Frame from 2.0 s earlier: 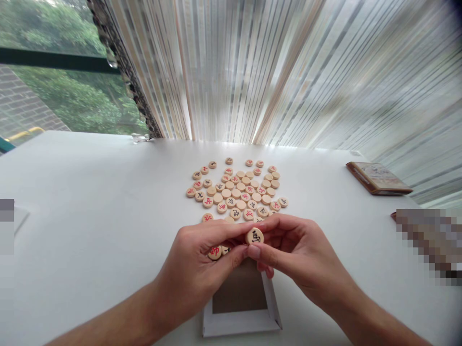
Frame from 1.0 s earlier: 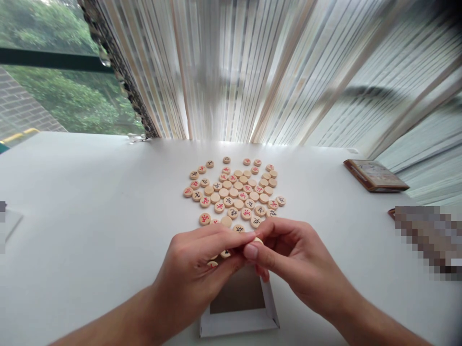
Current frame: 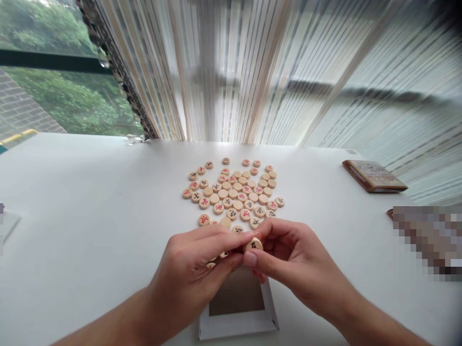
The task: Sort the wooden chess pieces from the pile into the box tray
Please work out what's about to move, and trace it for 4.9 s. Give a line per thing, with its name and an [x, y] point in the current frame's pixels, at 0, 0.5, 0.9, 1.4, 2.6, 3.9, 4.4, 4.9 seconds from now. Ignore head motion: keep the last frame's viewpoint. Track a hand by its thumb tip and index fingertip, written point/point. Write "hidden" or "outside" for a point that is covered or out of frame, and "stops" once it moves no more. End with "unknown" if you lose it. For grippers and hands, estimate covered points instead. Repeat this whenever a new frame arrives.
wooden chess piece with black horse character: [254, 247] [251, 244] [251, 246] [251, 246] [250, 243] [249, 237] stops
left hand: [243, 252]/[266, 239] [244, 251]/[265, 239] [244, 251]/[266, 239] [247, 251]/[268, 238] [241, 247]/[264, 233] [243, 247]/[251, 228] [246, 247]/[250, 227] [243, 247]/[247, 229]
right hand: [239, 272]/[248, 252] [243, 264]/[241, 252] [248, 244]/[244, 256] [245, 252]/[243, 255] [247, 265]/[234, 234] [251, 248]/[241, 229] [251, 253]/[241, 226] [249, 255]/[245, 224]

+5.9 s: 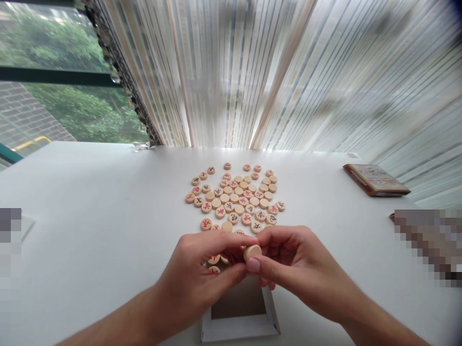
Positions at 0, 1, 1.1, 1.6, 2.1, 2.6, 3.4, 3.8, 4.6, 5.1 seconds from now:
wooden chess piece with black horse character: [253, 255] [252, 257] [253, 258] [252, 258] [253, 258] [252, 256] [251, 254] [253, 262] [232, 285] [229, 278]
left hand: [250, 264]/[263, 246] [248, 260]/[254, 252] [249, 261]/[254, 254] [254, 265]/[256, 249] [254, 268]/[259, 252] [257, 269]/[259, 249] [233, 255]/[252, 255] [236, 263]/[252, 261] [218, 218]/[227, 215] [217, 220]/[228, 217]
right hand: [239, 279]/[246, 265] [238, 290]/[250, 274] [237, 290]/[253, 278] [242, 268]/[253, 281] [243, 271]/[253, 283] [250, 264]/[253, 285] [245, 272]/[245, 252] [250, 273]/[247, 263] [234, 290]/[238, 294] [229, 280]/[229, 287]

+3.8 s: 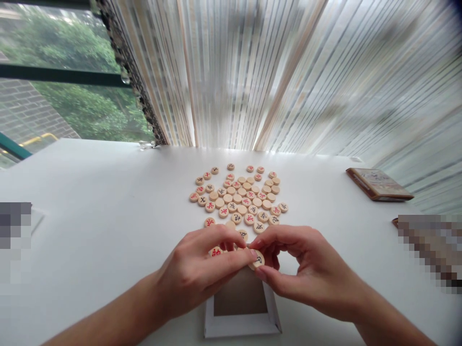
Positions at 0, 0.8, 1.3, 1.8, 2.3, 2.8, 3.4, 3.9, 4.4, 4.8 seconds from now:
wooden chess piece with black horse character: [256, 259] [234, 282] [231, 275] stops
left hand: [240, 260]/[256, 258] [222, 216]/[231, 214] [221, 218]/[232, 216] [221, 218]/[232, 216] [219, 213]/[225, 216] [211, 204]/[209, 219] [186, 184]/[186, 194] [190, 186]/[189, 196] [194, 189]/[191, 201] [196, 191]/[193, 201]
right hand: [253, 270]/[251, 261] [236, 287]/[241, 291] [232, 277]/[232, 284] [232, 277]/[234, 282] [237, 266]/[242, 272] [265, 217]/[268, 232] [275, 199]/[276, 210] stops

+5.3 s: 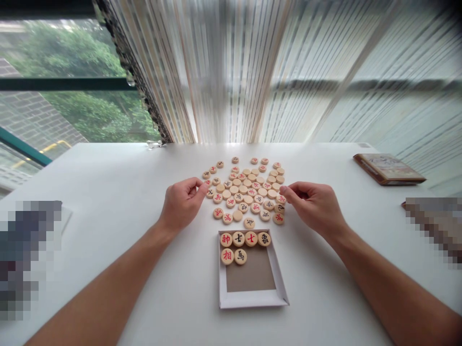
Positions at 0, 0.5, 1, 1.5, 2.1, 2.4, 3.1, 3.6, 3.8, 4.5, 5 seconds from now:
left hand: [205, 185]/[204, 195] [207, 186]/[203, 197] [207, 186]/[204, 197] [208, 187]/[205, 198] [210, 189]/[207, 199] [216, 194]/[214, 199] [238, 217]/[240, 214] [238, 210]/[234, 216] [238, 207]/[232, 215] [231, 200]/[232, 207] [225, 190]/[227, 193]
right hand: [280, 188]/[282, 199] [279, 188]/[282, 200] [286, 182]/[287, 193] [289, 180]/[291, 189] [275, 193]/[274, 195] [269, 201]/[266, 201] [270, 199]/[269, 204] [271, 199]/[270, 204] [271, 199]/[269, 203] [271, 199]/[270, 204] [251, 198]/[248, 199]

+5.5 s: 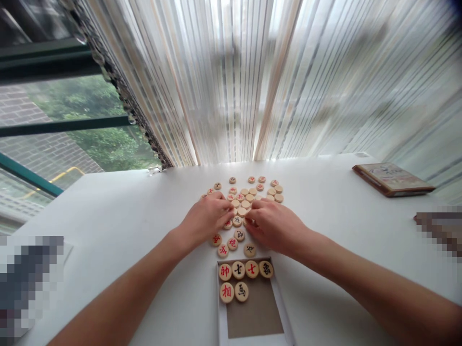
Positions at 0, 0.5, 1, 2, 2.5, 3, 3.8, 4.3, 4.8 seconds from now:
wooden chess piece with black horse character: [248, 225] [248, 225] [248, 225] [252, 212] [246, 205] [245, 206] [247, 208] [245, 204] [246, 202]
left hand: [234, 212]/[236, 215] [236, 216]/[235, 216] [237, 211]/[233, 218] [234, 204]/[236, 207] [250, 211]/[247, 210] [249, 207]/[251, 205] [254, 211]/[252, 204] [250, 205]/[251, 199] [251, 209]/[249, 195]
right hand: [249, 221]/[252, 229] [247, 222]/[256, 233] [250, 213]/[259, 224] [246, 218]/[247, 215] [247, 207]/[246, 204] [246, 209]/[246, 206] [246, 213]/[250, 205] [247, 202]/[244, 199] [248, 203]/[243, 195]

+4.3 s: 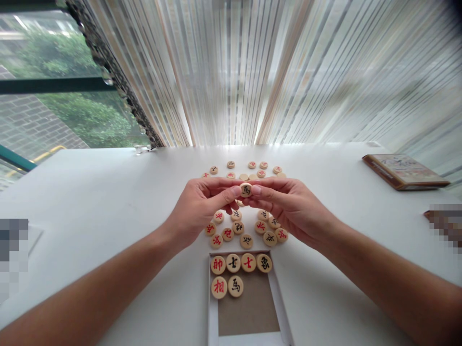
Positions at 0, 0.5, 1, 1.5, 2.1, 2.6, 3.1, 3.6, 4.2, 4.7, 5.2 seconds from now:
wooden chess piece with black horse character: [245, 189] [246, 188] [247, 190] [248, 199] [247, 193] [253, 199] [250, 200] [251, 197] [248, 193] stops
left hand: [251, 192]/[251, 185] [252, 197]/[250, 181] [257, 204]/[251, 183] [254, 208]/[263, 191] [257, 212]/[254, 187] [258, 214]/[265, 192] [260, 212]/[262, 196] [258, 213]/[260, 189] [252, 203]/[247, 182] [256, 210]/[251, 186] [257, 200]/[253, 193]
right hand: [248, 188]/[243, 185] [249, 189]/[242, 179] [244, 202]/[240, 181] [242, 207]/[247, 201] [247, 199]/[240, 196] [241, 209]/[248, 206] [244, 206]/[246, 209] [249, 210]/[244, 196] [252, 205]/[247, 183] [252, 206]/[248, 184] [250, 208]/[245, 189]

